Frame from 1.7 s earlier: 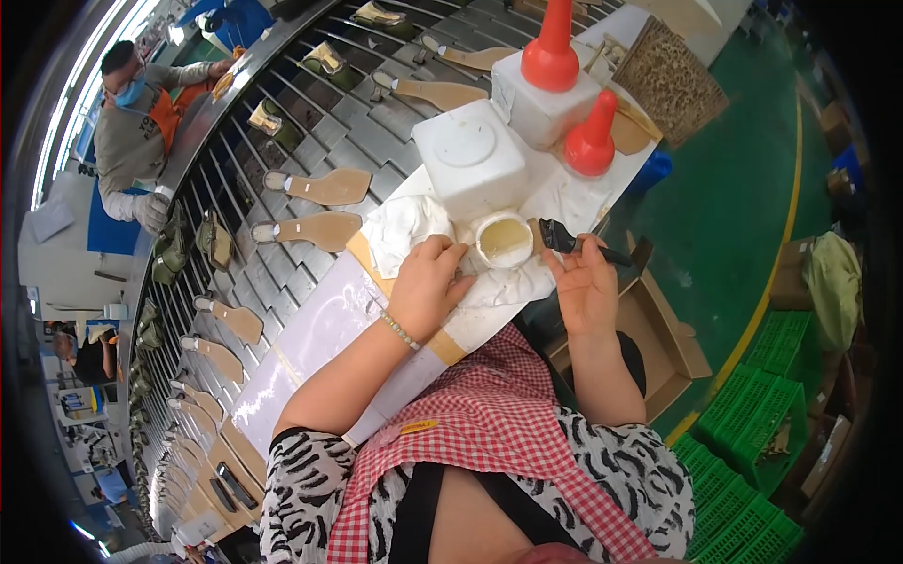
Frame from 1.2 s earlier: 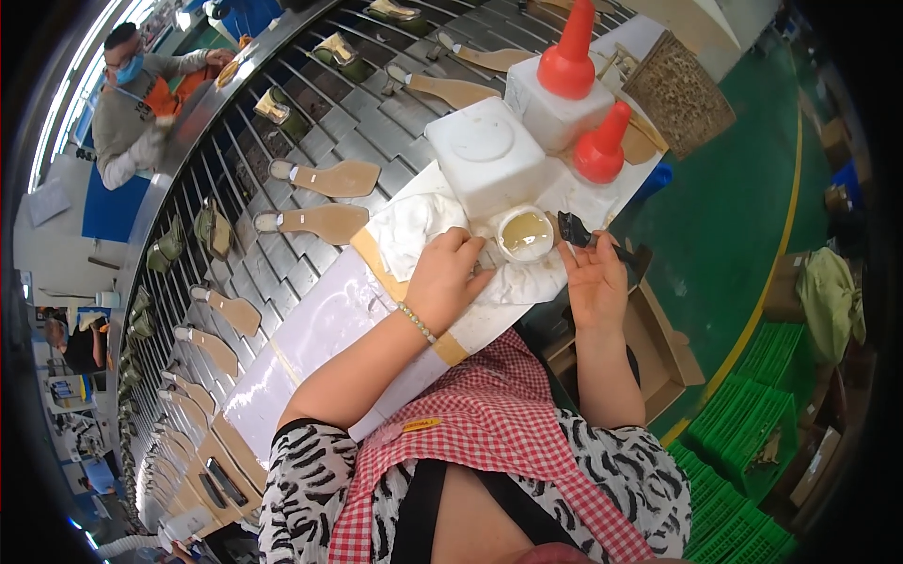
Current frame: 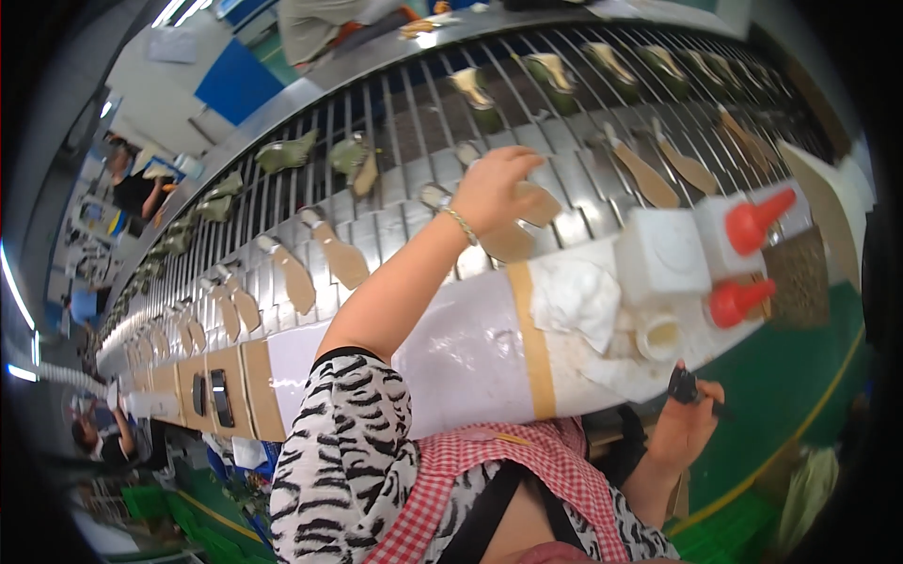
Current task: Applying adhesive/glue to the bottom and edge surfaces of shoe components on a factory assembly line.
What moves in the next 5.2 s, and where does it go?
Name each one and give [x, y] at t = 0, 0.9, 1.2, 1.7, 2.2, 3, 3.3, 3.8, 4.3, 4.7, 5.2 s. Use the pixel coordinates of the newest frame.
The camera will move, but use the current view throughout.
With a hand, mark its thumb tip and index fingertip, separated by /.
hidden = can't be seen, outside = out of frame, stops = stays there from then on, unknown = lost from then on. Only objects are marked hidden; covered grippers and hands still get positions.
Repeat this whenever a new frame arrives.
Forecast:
black glue brush: [694, 392] [698, 347] [678, 339] [680, 340] [681, 335] [563, 427] [542, 447] [556, 447] [564, 436] [551, 443] [489, 432]
green shoe upper on last: [354, 162] [363, 332] [388, 361] [414, 313] [431, 355] [489, 399] [488, 403] [489, 406] [484, 406] [481, 404] [493, 404]
left hand: [539, 199]/[540, 156] [324, 254]/[338, 259] [400, 356]/[399, 333] [423, 324]/[419, 292] [470, 387]/[470, 320] [515, 407]/[490, 348] [513, 411]/[489, 359] [511, 412]/[488, 359] [498, 405]/[489, 364] [500, 405]/[487, 358] [498, 398]/[506, 366]
right hand: [711, 406]/[707, 387] [685, 353]/[699, 341] [674, 348]/[683, 335] [674, 349]/[683, 338] [701, 340]/[692, 340] [544, 432]/[555, 414] [517, 448]/[526, 436] [530, 450]/[541, 437] [540, 435]/[551, 424] [531, 446]/[547, 429] [489, 440]/[470, 438]

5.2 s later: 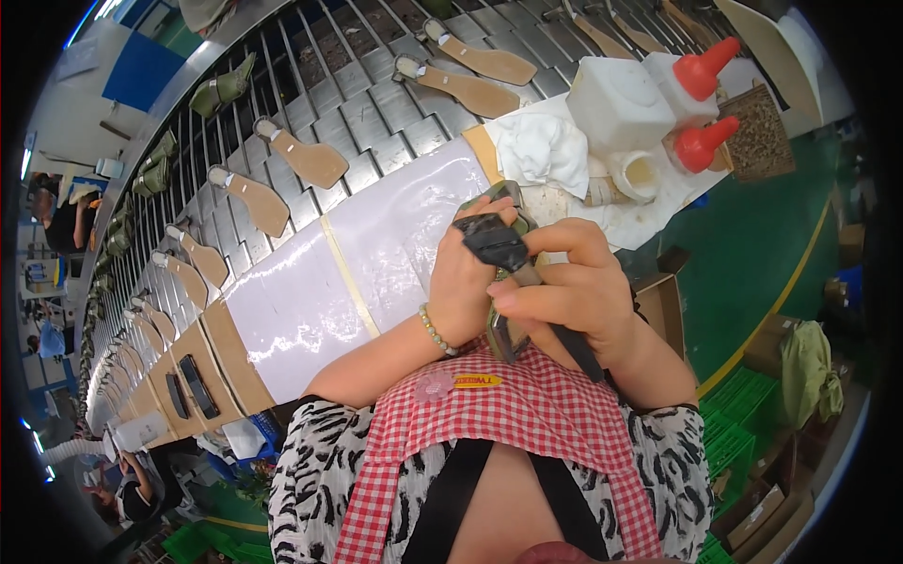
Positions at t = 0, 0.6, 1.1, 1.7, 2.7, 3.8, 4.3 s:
black glue brush: [528, 282] [629, 271] [600, 288] [600, 293] [664, 176] [671, 230] [621, 272]
green shoe upper on last: [506, 271] [517, 269] [503, 269] [506, 269] [433, 246] [504, 258] [512, 267]
left hand: [511, 263]/[514, 216] [522, 260]/[514, 203] [522, 268]/[505, 196] [513, 258]/[508, 201] [418, 256]/[437, 213] [497, 294]/[511, 242] [511, 323]/[528, 271]
right hand: [526, 299]/[511, 290] [630, 314]/[621, 248] [579, 292]/[587, 269] [580, 294]/[588, 277] [659, 187]/[666, 177] [681, 232]/[677, 210] [591, 285]/[598, 262]

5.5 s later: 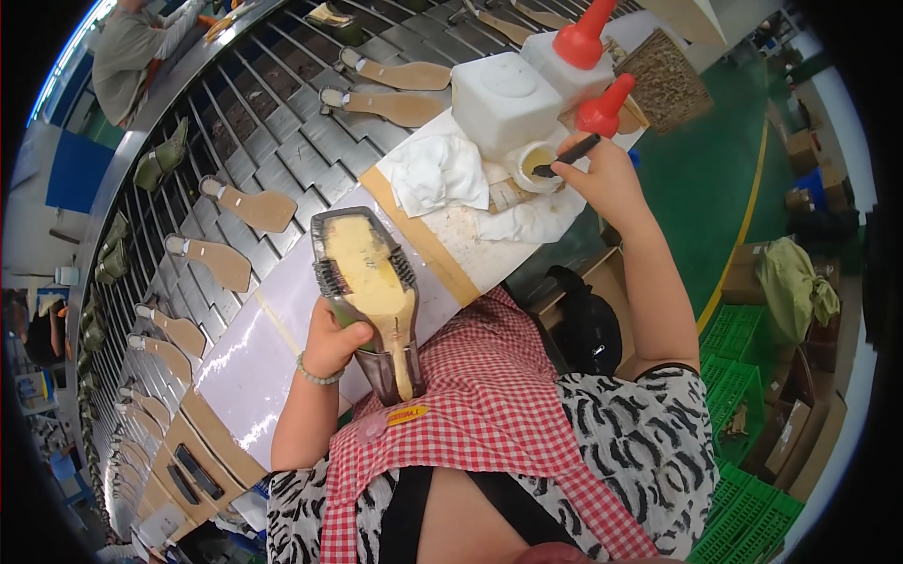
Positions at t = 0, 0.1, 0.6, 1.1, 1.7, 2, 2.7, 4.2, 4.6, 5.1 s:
black glue brush: [566, 157] [565, 158] [572, 160] [608, 172] [482, 319] [484, 344] [494, 315] [447, 295] [447, 298] [527, 314]
green shoe upper on last: [368, 299] [365, 299] [348, 295] [389, 286] [393, 301] [398, 304] [360, 291] [368, 348] [365, 344] [178, 125]
left hand: [367, 327]/[374, 279] [360, 328]/[369, 279] [324, 307]/[346, 263] [347, 258]/[389, 248] [369, 274]/[393, 256] [375, 276]/[400, 260] [333, 267]/[362, 249] [411, 360]/[341, 321] [409, 353]/[339, 315] [175, 134]/[171, 110]
right hand: [562, 169]/[569, 155] [562, 172]/[567, 157] [594, 156]/[586, 162] [635, 172]/[614, 165] [463, 337]/[459, 313] [464, 361]/[464, 345] [478, 356]/[472, 333] [432, 313]/[429, 296] [427, 320]/[422, 300] [506, 330]/[509, 304]

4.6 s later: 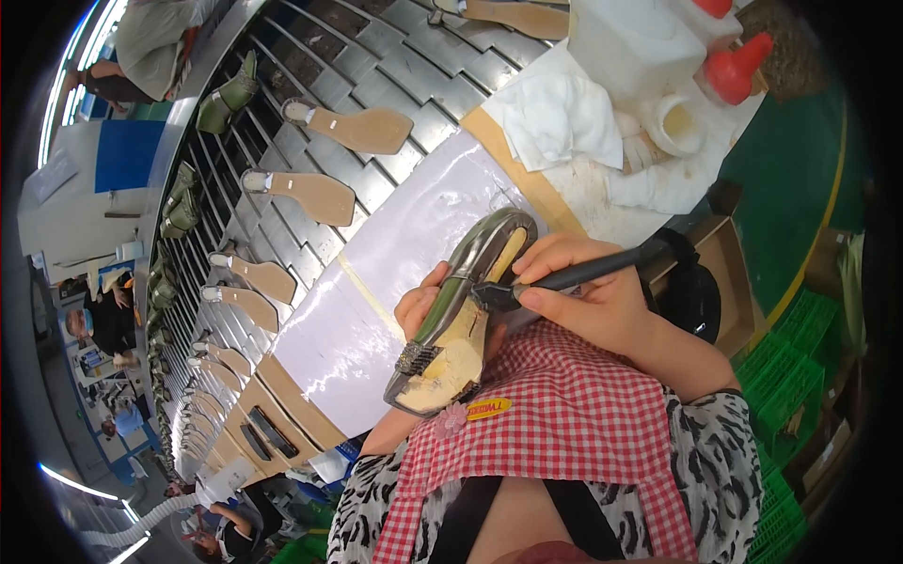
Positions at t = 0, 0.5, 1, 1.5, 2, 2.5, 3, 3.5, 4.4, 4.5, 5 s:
black glue brush: [556, 279] [647, 325] [644, 186] [566, 149] [628, 207] [729, 164] [713, 163] [712, 156] [553, 419] [550, 437] [530, 465]
green shoe upper on last: [460, 314] [216, 97] outside outside stops
green shoe upper on last: [227, 96] [227, 96] [227, 96] [236, 90] [192, 144] [290, 250] [340, 260] [388, 279] [492, 309] [493, 311] [483, 309]
left hand: [504, 323]/[434, 286] [223, 104]/[214, 79] outside [218, 100]/[210, 80] [189, 137]/[169, 142] [237, 312]/[242, 259] [359, 325]/[321, 273] [442, 309]/[379, 275] [484, 333]/[443, 321] [484, 334]/[443, 321] [467, 337]/[423, 311]
right hand: [533, 300]/[530, 280] [623, 339]/[630, 311] [632, 207]/[639, 180] [566, 156]/[580, 138] [617, 225]/[624, 192] [723, 179]/[736, 158] [703, 178]/[709, 160] [739, 164]/[724, 161] [530, 428]/[530, 410] [528, 431]/[532, 421] [517, 472]/[518, 458]

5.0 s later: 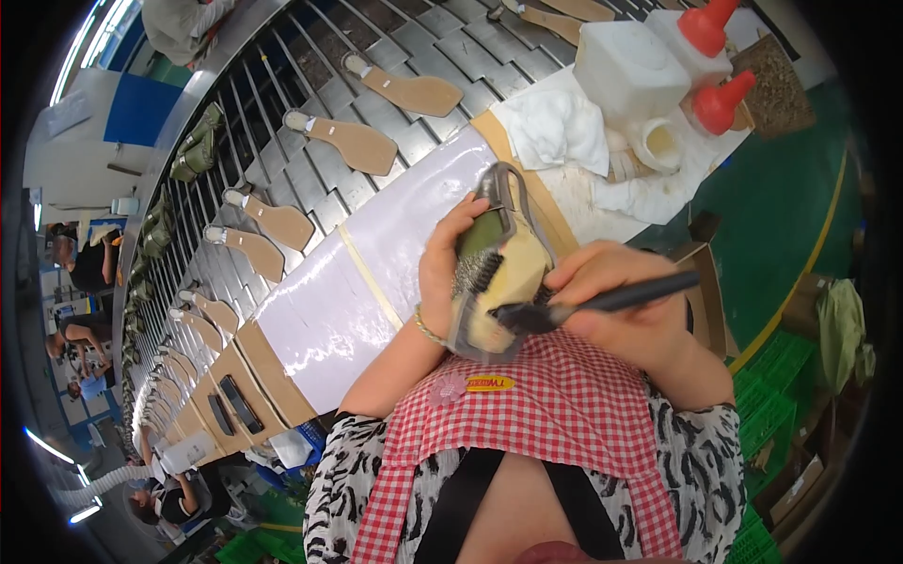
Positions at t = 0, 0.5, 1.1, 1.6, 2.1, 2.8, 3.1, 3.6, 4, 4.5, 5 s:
black glue brush: [593, 303] [596, 234] [592, 287] [704, 189] [680, 150] [678, 148] [643, 250] [567, 317] [563, 346] [558, 341] [606, 260]
green shoe upper on last: [499, 265] [479, 262] [499, 276] [490, 265] [433, 263] [438, 268] [489, 260] [492, 272] [496, 276] [493, 282] [382, 270]
left hand: [503, 253]/[472, 217] [463, 325]/[503, 247] [481, 350]/[521, 271] [465, 308]/[492, 247] [367, 268]/[443, 219] [365, 252]/[451, 225] [438, 230]/[508, 228] [463, 245]/[513, 236] [466, 252]/[514, 245] [463, 254]/[513, 247] [436, 294]/[394, 218]
right hand: [579, 320]/[583, 293] [588, 238]/[586, 217] [560, 304]/[567, 282] [687, 198]/[692, 179] [675, 160]/[679, 151] [703, 161]/[694, 163] [652, 255]/[644, 229] [544, 328]/[551, 309] [542, 366]/[545, 345] [536, 355]/[541, 335] [597, 268]/[603, 237]

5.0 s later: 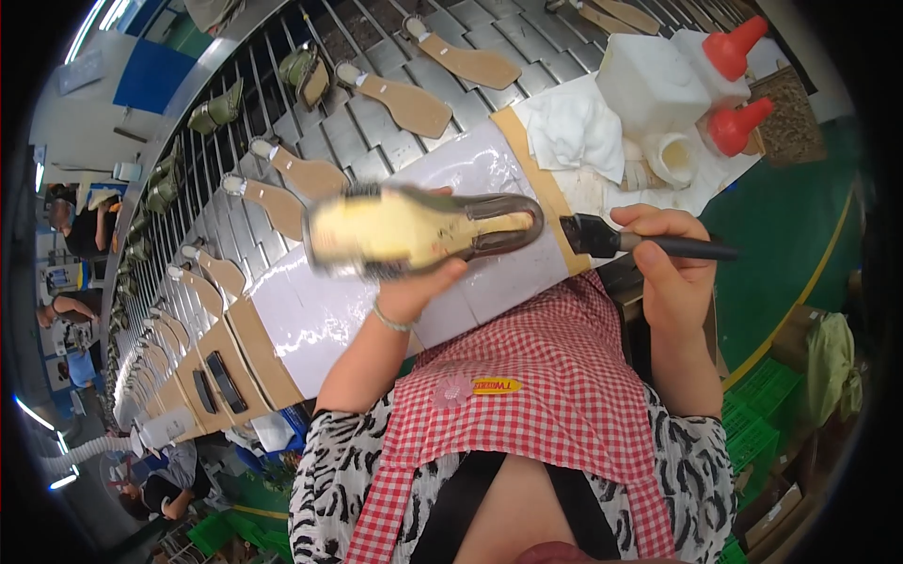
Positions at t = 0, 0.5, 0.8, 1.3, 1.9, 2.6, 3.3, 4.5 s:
black glue brush: [646, 244] [593, 251] [589, 262] [579, 267] [641, 261] [638, 161] [722, 183] [733, 187]
green shoe upper on last: [418, 233] [462, 290] [464, 292] [462, 293] [367, 136] outside outside outside
green shoe upper on last: [305, 75] [305, 75] [305, 75] [305, 75] [305, 75] [305, 75] [266, 78] [367, 203]
left hand: [468, 265]/[427, 185] [509, 324]/[441, 251] [514, 329]/[437, 258] [510, 328]/[432, 259] [311, 148]/[352, 115] outside [204, 74]/[213, 62] [404, 219]/[372, 187]
right hand: [637, 251]/[645, 222] [575, 258]/[578, 240] [568, 263]/[576, 251] [554, 279]/[561, 265] [625, 269]/[630, 250] [628, 167]/[632, 158] [716, 186]/[726, 174] [738, 184]/[735, 176]

